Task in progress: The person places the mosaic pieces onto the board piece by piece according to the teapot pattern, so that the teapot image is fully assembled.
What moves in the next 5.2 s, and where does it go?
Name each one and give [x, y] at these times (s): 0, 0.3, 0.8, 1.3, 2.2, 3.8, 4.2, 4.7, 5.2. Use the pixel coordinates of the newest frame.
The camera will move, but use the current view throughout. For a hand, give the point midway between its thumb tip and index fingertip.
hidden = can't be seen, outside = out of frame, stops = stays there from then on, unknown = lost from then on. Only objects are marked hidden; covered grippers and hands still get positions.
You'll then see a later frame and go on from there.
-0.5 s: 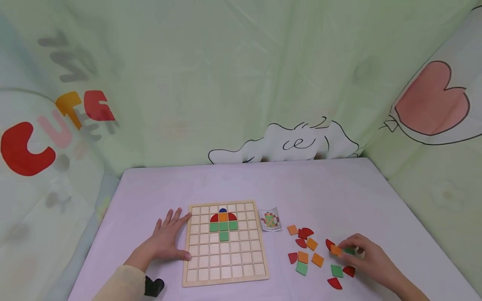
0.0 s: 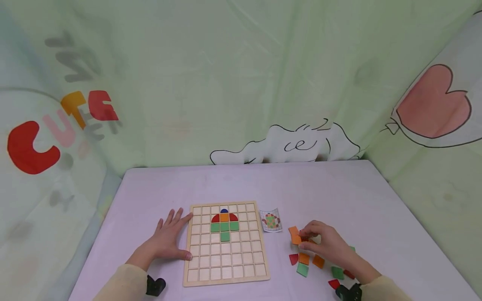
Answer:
orange square tile: [296, 239] [264, 235] [236, 235] [220, 237] [215, 237] stops
right hand: [308, 242] [278, 236] [250, 235] [233, 239] [229, 240] [293, 226] [322, 229] [338, 236] [328, 246]

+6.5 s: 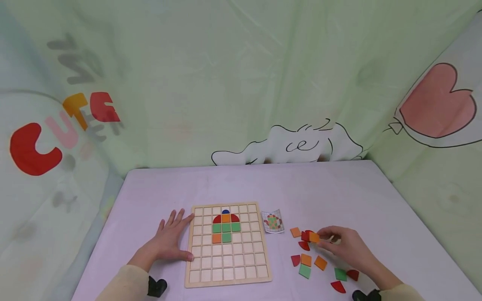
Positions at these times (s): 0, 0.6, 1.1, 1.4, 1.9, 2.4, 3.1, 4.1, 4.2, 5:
orange square tile: [314, 237] [271, 232] [243, 237] [236, 238] stops
right hand: [326, 240] [284, 234] [255, 238] [251, 238] [250, 238] [250, 238] [249, 238] [301, 226] [303, 227] [320, 259]

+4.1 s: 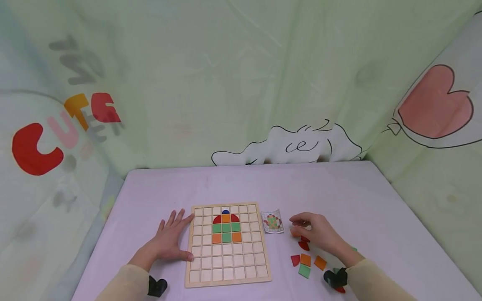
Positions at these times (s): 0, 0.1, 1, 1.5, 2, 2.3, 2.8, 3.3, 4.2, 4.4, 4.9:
green square tile: [304, 271] [304, 271] [304, 271] [304, 270] [304, 269] [305, 269] [304, 269] [282, 259] [242, 249] [240, 249] [238, 249]
right hand: [301, 226] [303, 227] [319, 259] [315, 274] [316, 273] [316, 272] [316, 271] [294, 260] [255, 251] [253, 250] [251, 250]

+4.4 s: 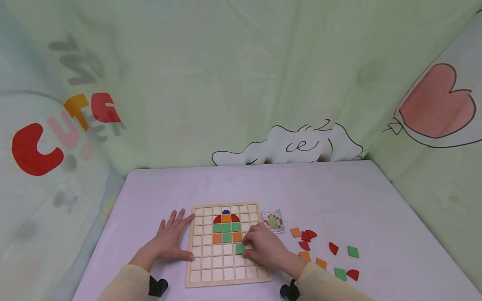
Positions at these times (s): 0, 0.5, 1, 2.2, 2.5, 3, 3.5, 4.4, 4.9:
green square tile: [353, 252] [353, 252] [353, 252] [353, 252] [353, 252] [353, 252] [353, 251] [348, 249] [320, 238]
right hand: [253, 250] [251, 250] [251, 250] [278, 242] [316, 240] [355, 243] [365, 249] [361, 250] [332, 239]

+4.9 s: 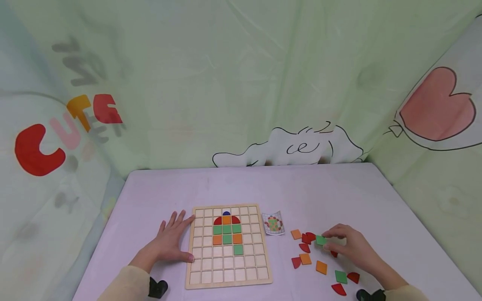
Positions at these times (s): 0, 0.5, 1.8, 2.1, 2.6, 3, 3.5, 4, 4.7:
green square tile: [321, 240] [285, 236] [224, 250] [220, 251] stops
right hand: [333, 242] [296, 237] [236, 251] [233, 252] [231, 252] [231, 252] [254, 239] [296, 237] [340, 257]

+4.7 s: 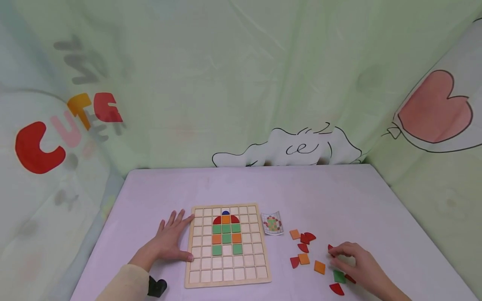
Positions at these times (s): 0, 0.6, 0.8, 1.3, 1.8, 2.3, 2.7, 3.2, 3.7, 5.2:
green square tile: [339, 276] [339, 276] [340, 276] [338, 271] [306, 258] [265, 260] [246, 261] [233, 262] [229, 262] [228, 261]
right hand: [338, 257] [351, 276] [352, 276] [350, 273] [319, 259] [278, 260] [258, 262] [247, 263] [242, 263] [285, 239]

